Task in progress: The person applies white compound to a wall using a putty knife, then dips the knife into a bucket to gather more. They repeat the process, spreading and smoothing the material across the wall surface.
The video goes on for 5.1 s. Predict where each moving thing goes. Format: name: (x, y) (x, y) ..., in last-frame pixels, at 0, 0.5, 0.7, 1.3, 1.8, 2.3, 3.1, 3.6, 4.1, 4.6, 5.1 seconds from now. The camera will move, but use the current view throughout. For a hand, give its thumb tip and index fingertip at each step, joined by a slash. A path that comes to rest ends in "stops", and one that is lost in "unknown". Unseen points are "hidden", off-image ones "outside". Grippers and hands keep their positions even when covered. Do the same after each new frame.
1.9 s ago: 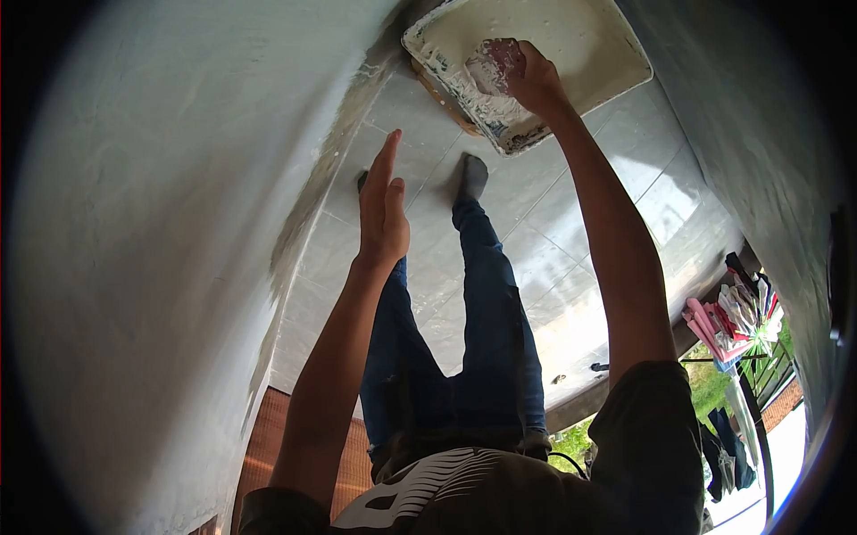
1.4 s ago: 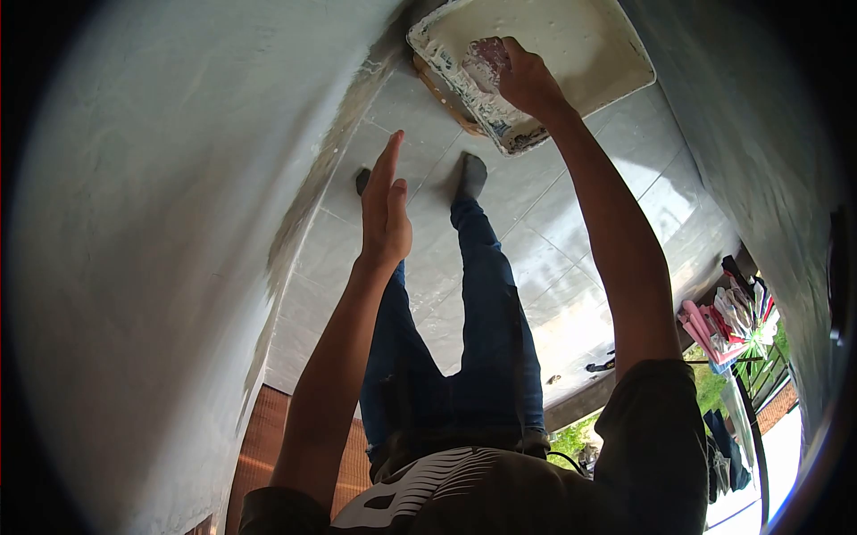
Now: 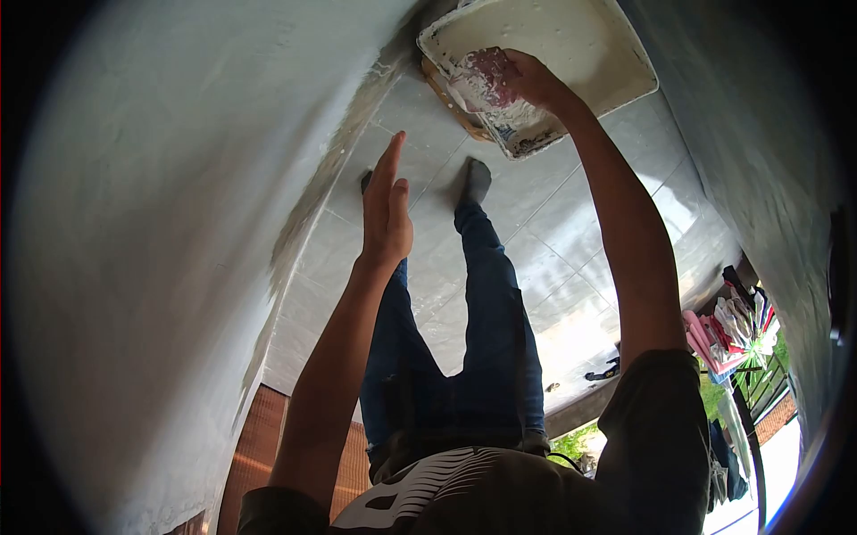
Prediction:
pink plastic putty knife: (487, 78) (541, 82) (710, 156) hidden hidden hidden hidden hidden hidden hidden hidden
left hand: (400, 179)/(399, 134) (337, 233)/(317, 101) unknown
right hand: (498, 82)/(484, 61) (580, 109)/(553, 40) (759, 248)/(718, 35) unknown

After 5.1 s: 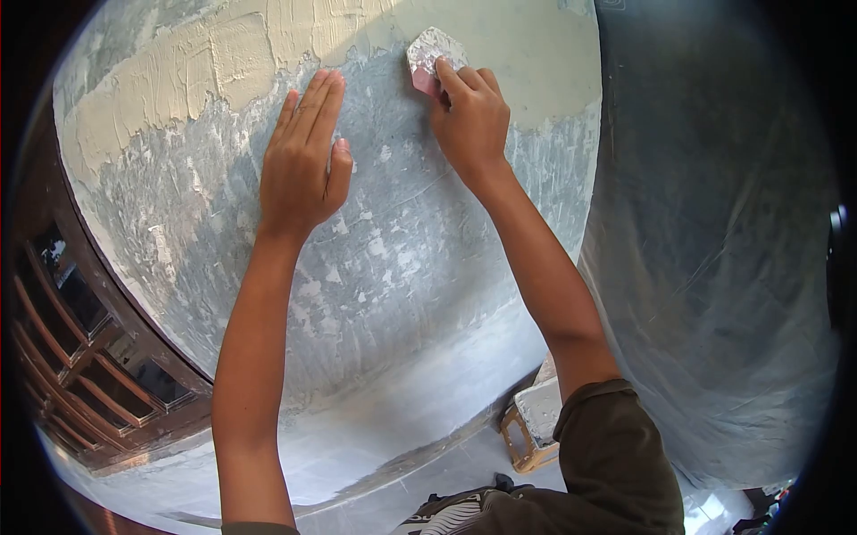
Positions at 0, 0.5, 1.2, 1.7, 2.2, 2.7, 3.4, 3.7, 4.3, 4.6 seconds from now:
pink plastic putty knife: (435, 63) (422, 78) (410, 62) (386, 96) (361, 130) (364, 117) (359, 117) (389, 49) (392, 55) (380, 97)
left hand: (334, 141)/(339, 78) (333, 142)/(338, 78) (278, 131)/(285, 66) (279, 135)/(285, 69) (280, 135)/(285, 73) stops
right hand: (441, 100)/(435, 64) (425, 126)/(418, 87) (405, 101)/(405, 69) (391, 142)/(386, 105) (376, 161)/(365, 127) (377, 148)/(370, 116) (370, 154)/(360, 122) (388, 84)/(386, 57) (396, 93)/(391, 61) (394, 126)/(383, 93)

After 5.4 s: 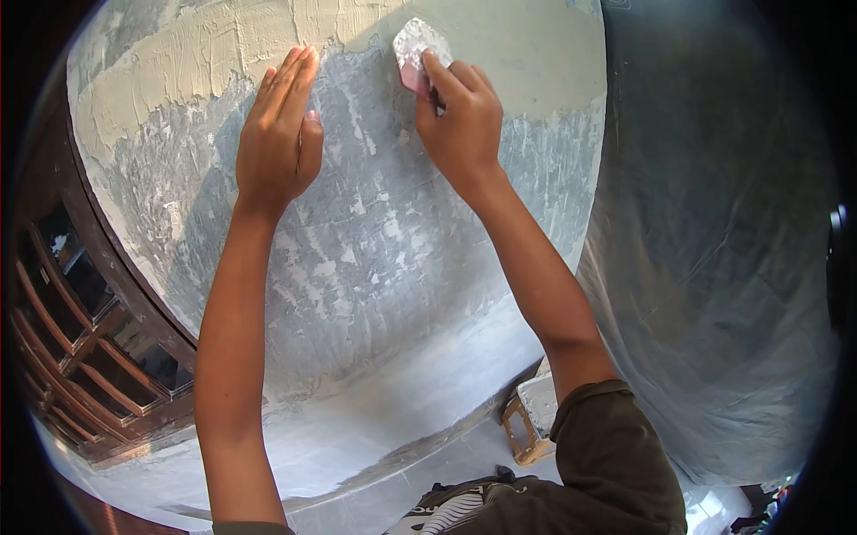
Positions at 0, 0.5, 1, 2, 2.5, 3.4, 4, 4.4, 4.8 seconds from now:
pink plastic putty knife: (420, 55) (403, 100) (387, 147) (462, 63) (435, 68) (393, 92) (437, 73) (458, 67) (404, 153)
right hand: (422, 98)/(421, 62) (408, 139)/(406, 106) (399, 181)/(392, 147) (452, 101)/(457, 69) (427, 108)/(428, 77) (394, 123)/(394, 92) (432, 100)/(438, 77) (444, 98)/(452, 67) (402, 193)/(400, 161)

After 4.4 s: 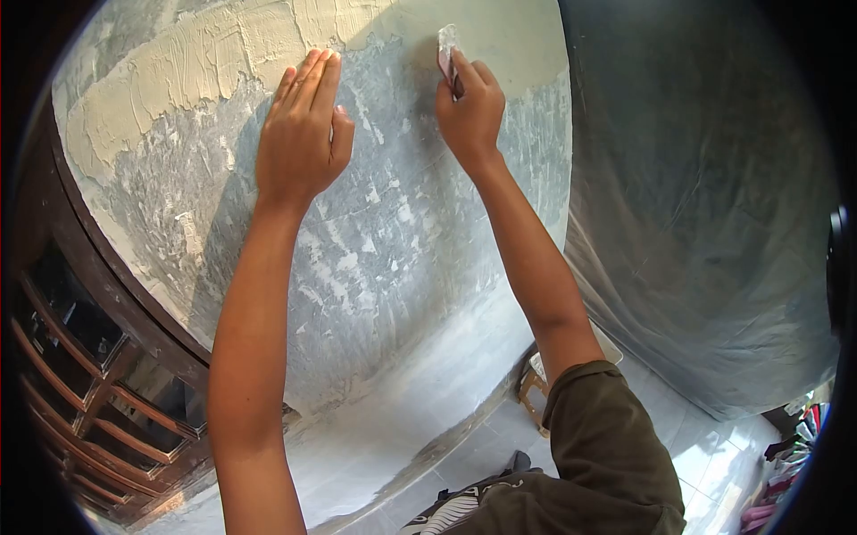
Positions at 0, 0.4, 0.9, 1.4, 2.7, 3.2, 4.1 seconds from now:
pink plastic putty knife: (449, 56) (416, 137) (552, 219) (598, 258) (560, 331) (542, 328) (536, 338)
left hand: (333, 106)/(334, 56) (328, 109)/(333, 56) (455, 221)/(446, 166) (558, 267)/(551, 239) (532, 336)/(529, 327) (528, 340)/(525, 332) (524, 349)/(520, 341)
right hand: (439, 86)/(443, 57) (417, 174)/(414, 145) (557, 229)/(552, 217) (602, 262)/(603, 251) (563, 334)/(566, 330) (546, 329)/(548, 323) (540, 341)/(532, 330)

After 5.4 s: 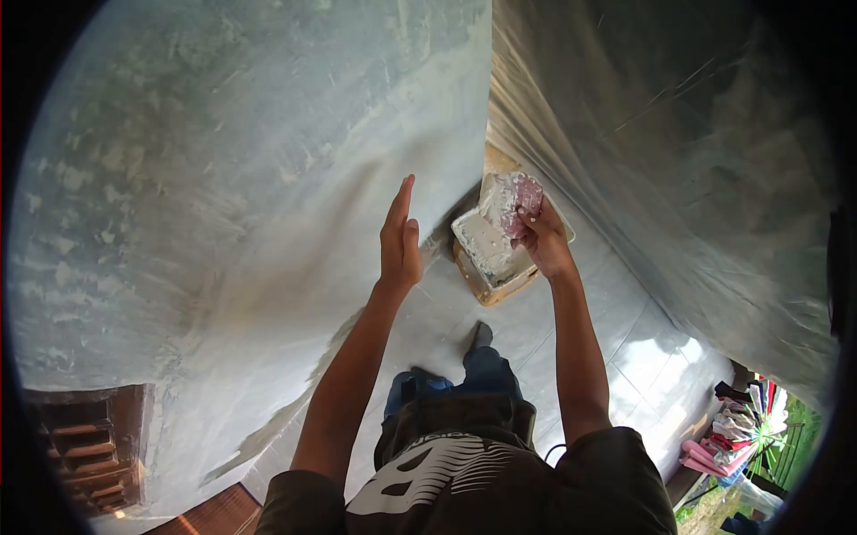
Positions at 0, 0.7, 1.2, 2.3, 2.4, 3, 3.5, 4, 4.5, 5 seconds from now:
pink plastic putty knife: (510, 203) (282, 261) hidden hidden hidden hidden hidden hidden hidden hidden
left hand: (410, 218)/(409, 180) (103, 378)/(49, 277) unknown
right hand: (520, 213)/(516, 187) (298, 303)/(294, 201) unknown

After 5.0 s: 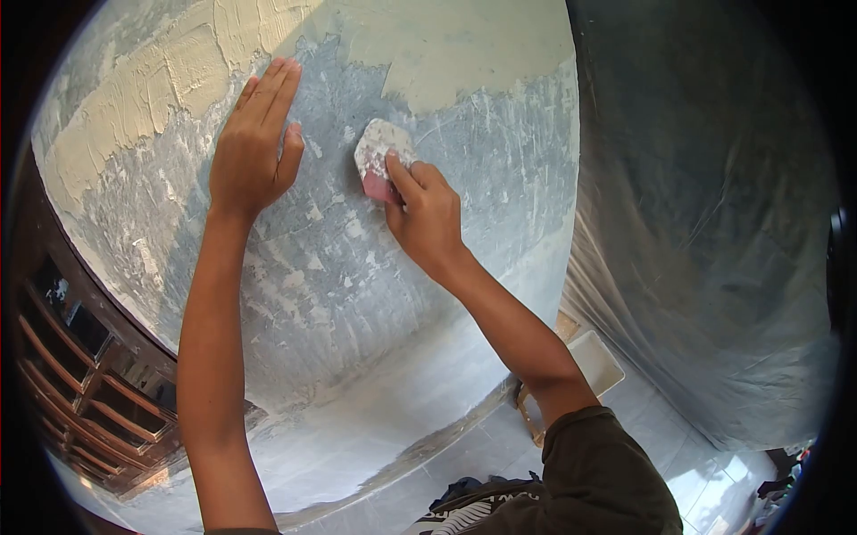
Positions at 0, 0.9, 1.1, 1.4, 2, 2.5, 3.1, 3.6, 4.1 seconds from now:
pink plastic putty knife: (383, 159) (388, 134) (431, 72) (389, 119) (441, 93) (438, 91) (423, 94) (362, 155) (389, 103)
right hand: (398, 189)/(392, 149) (400, 175)/(396, 135) (430, 109)/(433, 74) (400, 150)/(396, 111) (450, 120)/(452, 90) (440, 123)/(440, 87) (431, 129)/(431, 92) (381, 186)/(375, 144) (399, 138)/(397, 104)

